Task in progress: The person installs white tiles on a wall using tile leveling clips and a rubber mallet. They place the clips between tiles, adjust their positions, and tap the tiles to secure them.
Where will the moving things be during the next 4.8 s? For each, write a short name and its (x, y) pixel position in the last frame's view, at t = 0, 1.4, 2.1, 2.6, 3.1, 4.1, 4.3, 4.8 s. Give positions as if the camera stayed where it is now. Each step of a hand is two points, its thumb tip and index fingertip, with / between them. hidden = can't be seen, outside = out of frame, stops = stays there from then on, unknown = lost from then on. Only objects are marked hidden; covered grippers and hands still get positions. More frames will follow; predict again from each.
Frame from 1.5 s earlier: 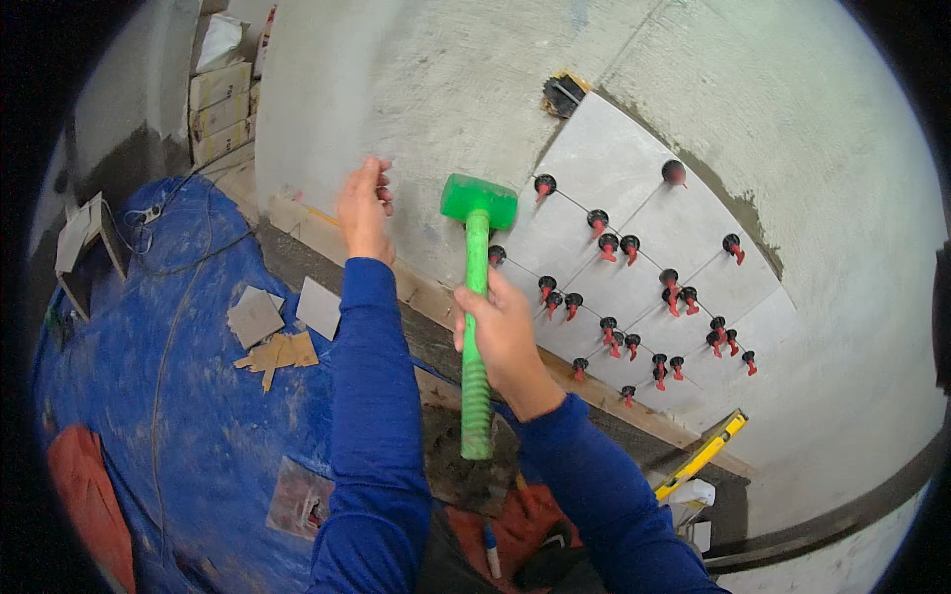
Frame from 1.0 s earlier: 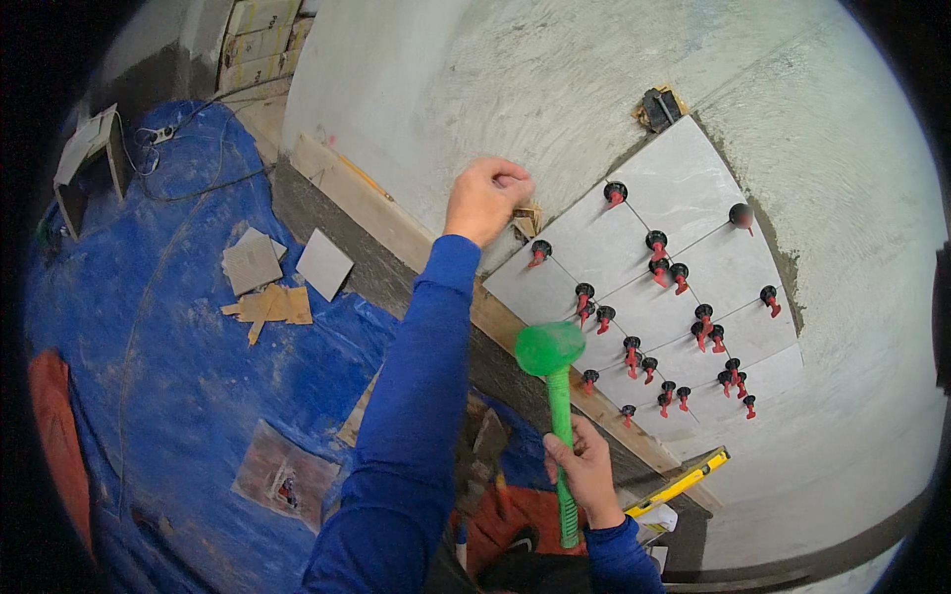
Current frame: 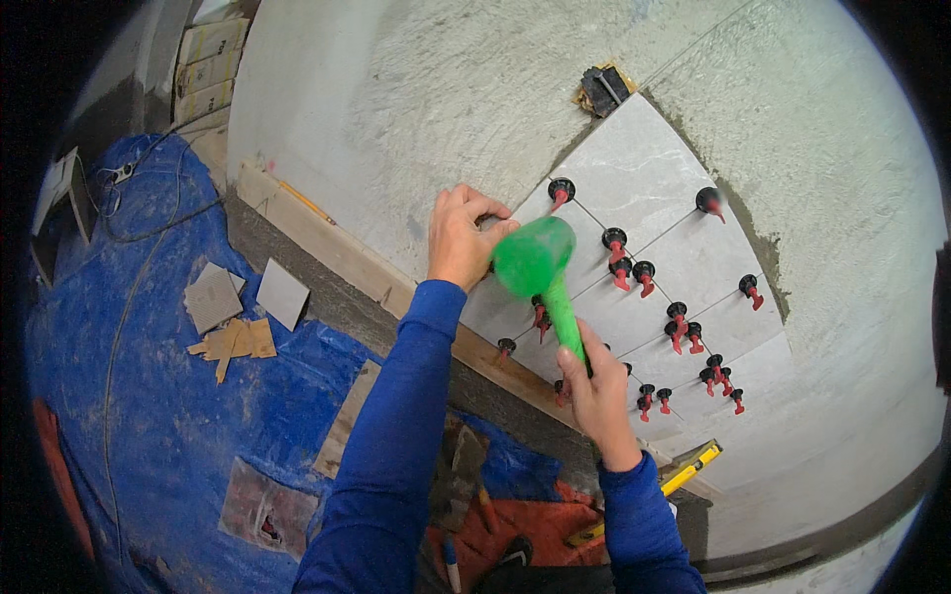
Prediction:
green rubber mallet: (553, 293) (553, 295) (609, 491) (640, 522) (635, 527) (648, 529) (649, 528) (664, 526)
left hand: (512, 228)/(502, 218) (519, 216)/(508, 213) (478, 193)/(470, 192) (518, 201)/(516, 184) (529, 201)/(531, 177) (531, 189)/(532, 171) stops
right hand: (562, 347)/(571, 318) (572, 347)/(575, 320) (628, 526)/(634, 504) (643, 549)/(638, 556) (637, 557)/(636, 559) (647, 560)/(646, 563) stops

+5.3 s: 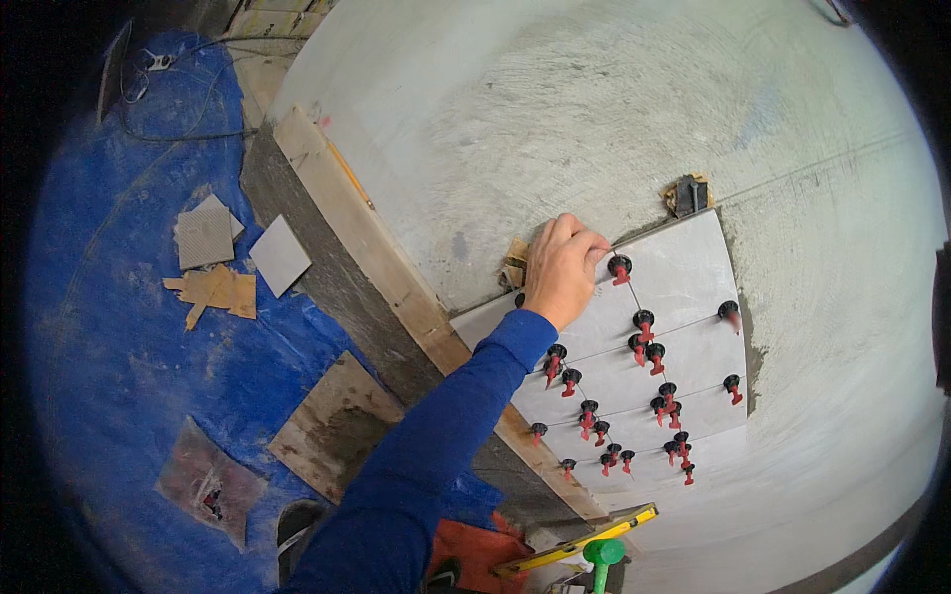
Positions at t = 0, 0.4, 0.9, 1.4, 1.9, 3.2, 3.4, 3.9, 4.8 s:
left hand: (600, 253)/(600, 250) (602, 253)/(606, 249) (594, 253)/(599, 247) (587, 240)/(578, 233) (579, 239)/(565, 236) (581, 260)/(601, 242) (581, 259)/(603, 240) (584, 254)/(586, 238) (596, 266)/(594, 247)

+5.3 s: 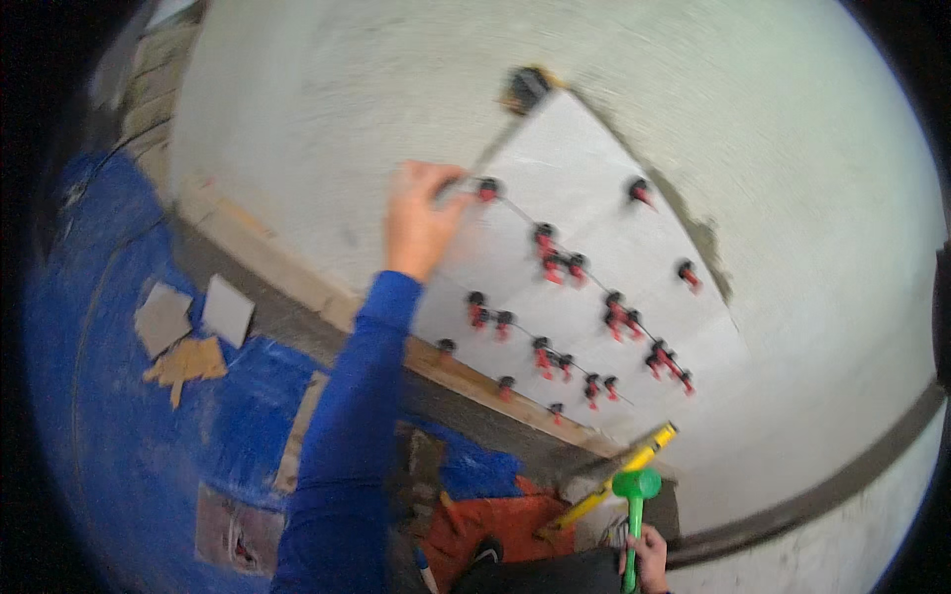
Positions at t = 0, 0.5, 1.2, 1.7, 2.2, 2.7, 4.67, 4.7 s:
green rubber mallet: (636, 508) (701, 449) (687, 424) (692, 426) (707, 424) (691, 407) (645, 376) (634, 365)
left hand: (465, 199)/(453, 178) (419, 169)/(423, 150) (372, 107)/(372, 92) (384, 110)/(385, 98) (376, 107)/(378, 93) (410, 119)/(411, 103) (435, 153)/(438, 140) (436, 154)/(439, 142)
right hand: (632, 536)/(629, 534) (712, 449)/(697, 450) (698, 428)/(683, 423) (701, 430)/(687, 418) (717, 427)/(702, 419) (691, 418)/(677, 418) (635, 389)/(626, 376) (619, 386)/(617, 365)

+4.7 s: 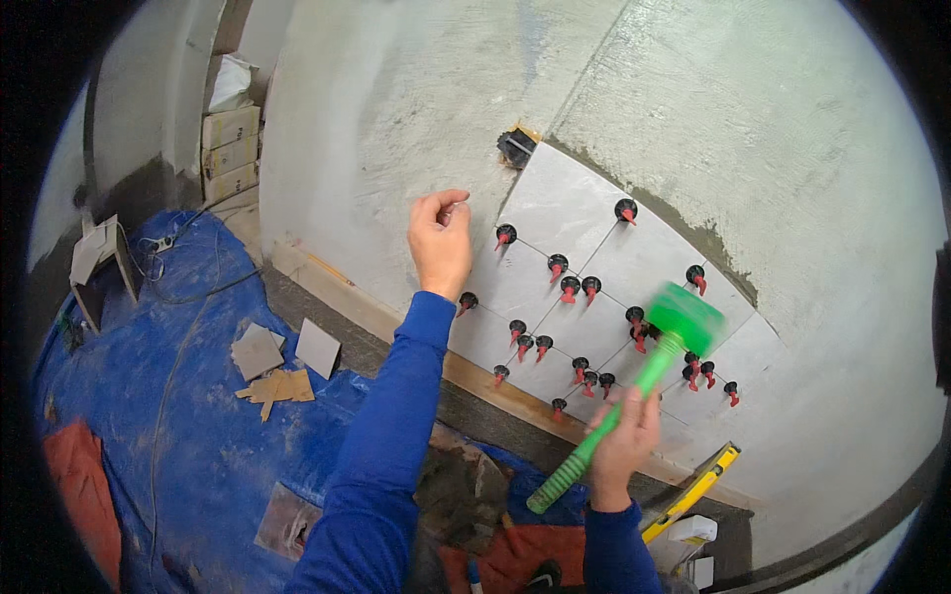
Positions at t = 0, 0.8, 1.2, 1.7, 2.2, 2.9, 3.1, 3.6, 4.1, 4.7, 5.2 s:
green rubber mallet: (654, 368) (565, 292) (567, 295) (571, 293) (583, 325) (621, 334) (624, 335) (588, 313) (661, 387) (667, 372) (738, 406)
left hand: (461, 208)/(462, 198) (455, 201)/(457, 192) (461, 203)/(463, 193) (461, 204)/(463, 195) (450, 203)/(452, 193) (472, 207)/(474, 198) (468, 206)/(470, 196) (464, 206)/(467, 196) (443, 199)/(445, 191) (464, 200)/(465, 189) (428, 174)/(427, 161)
right hand: (638, 388)/(640, 370) (548, 312)/(565, 288) (552, 312)/(561, 292) (551, 314)/(566, 291) (565, 344)/(577, 323) (602, 350)/(605, 332) (602, 351)/(609, 332) (564, 329)/(582, 307) (640, 397)/(646, 379) (657, 378)/(648, 373) (722, 416)/(729, 398)

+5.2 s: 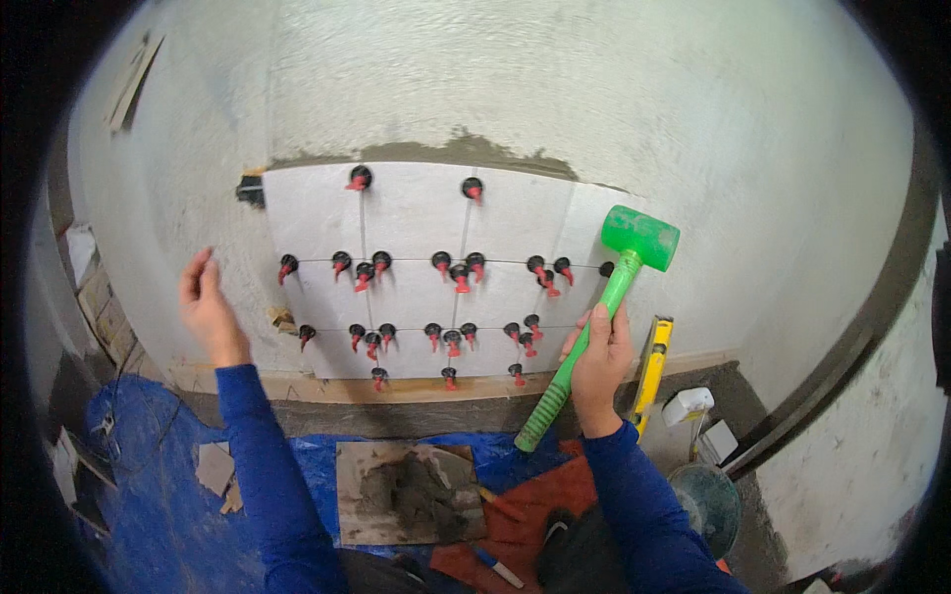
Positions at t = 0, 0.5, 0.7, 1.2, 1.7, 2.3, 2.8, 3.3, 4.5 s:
green rubber mallet: (614, 293) (604, 309) (600, 311) (583, 306) (612, 304) (596, 298) (582, 293) (589, 292) (590, 287)
left hand: (209, 263)/(205, 252) (347, 404)/(343, 393) (381, 445)/(378, 429) (392, 451)/(387, 436) (403, 433)/(397, 423) (559, 233)/(526, 226) (560, 232)/(524, 219) stops
right hand: (598, 312)/(601, 288) (596, 322)/(591, 310) (583, 320)/(585, 303) (570, 317)/(573, 300) (591, 331)/(620, 308) (589, 332)/(609, 305) (576, 329)/(594, 303) (582, 328)/(600, 303) (586, 323)/(606, 297)

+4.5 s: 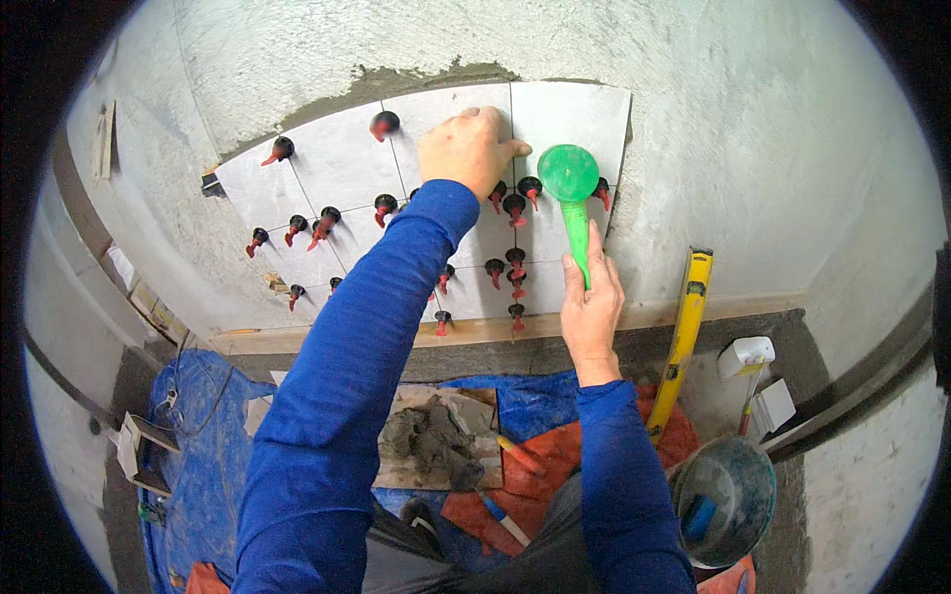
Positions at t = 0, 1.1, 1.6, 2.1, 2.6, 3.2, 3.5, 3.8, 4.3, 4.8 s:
green rubber mallet: (574, 211) (628, 225) (632, 229) (656, 248) (629, 373) (534, 466) (501, 471) (572, 407) (794, 461) (781, 477)
left hand: (529, 147)/(488, 134) (522, 161)/(483, 142) (516, 161)/(476, 148) (520, 160)/(479, 146) (415, 421)/(400, 421) (351, 393)/(354, 401) (315, 405)/(321, 414) (293, 403)/(305, 404) (304, 502)/(307, 508) (370, 544)/(365, 547)
right hand: (572, 257)/(597, 223) (603, 259)/(639, 233) (613, 266)/(642, 243) (634, 268)/(661, 251) (620, 362)/(624, 362) (527, 476)/(535, 465) (500, 490)/(508, 480) (568, 440)/(573, 429) (771, 485)/(786, 473) (759, 493)/(784, 476)

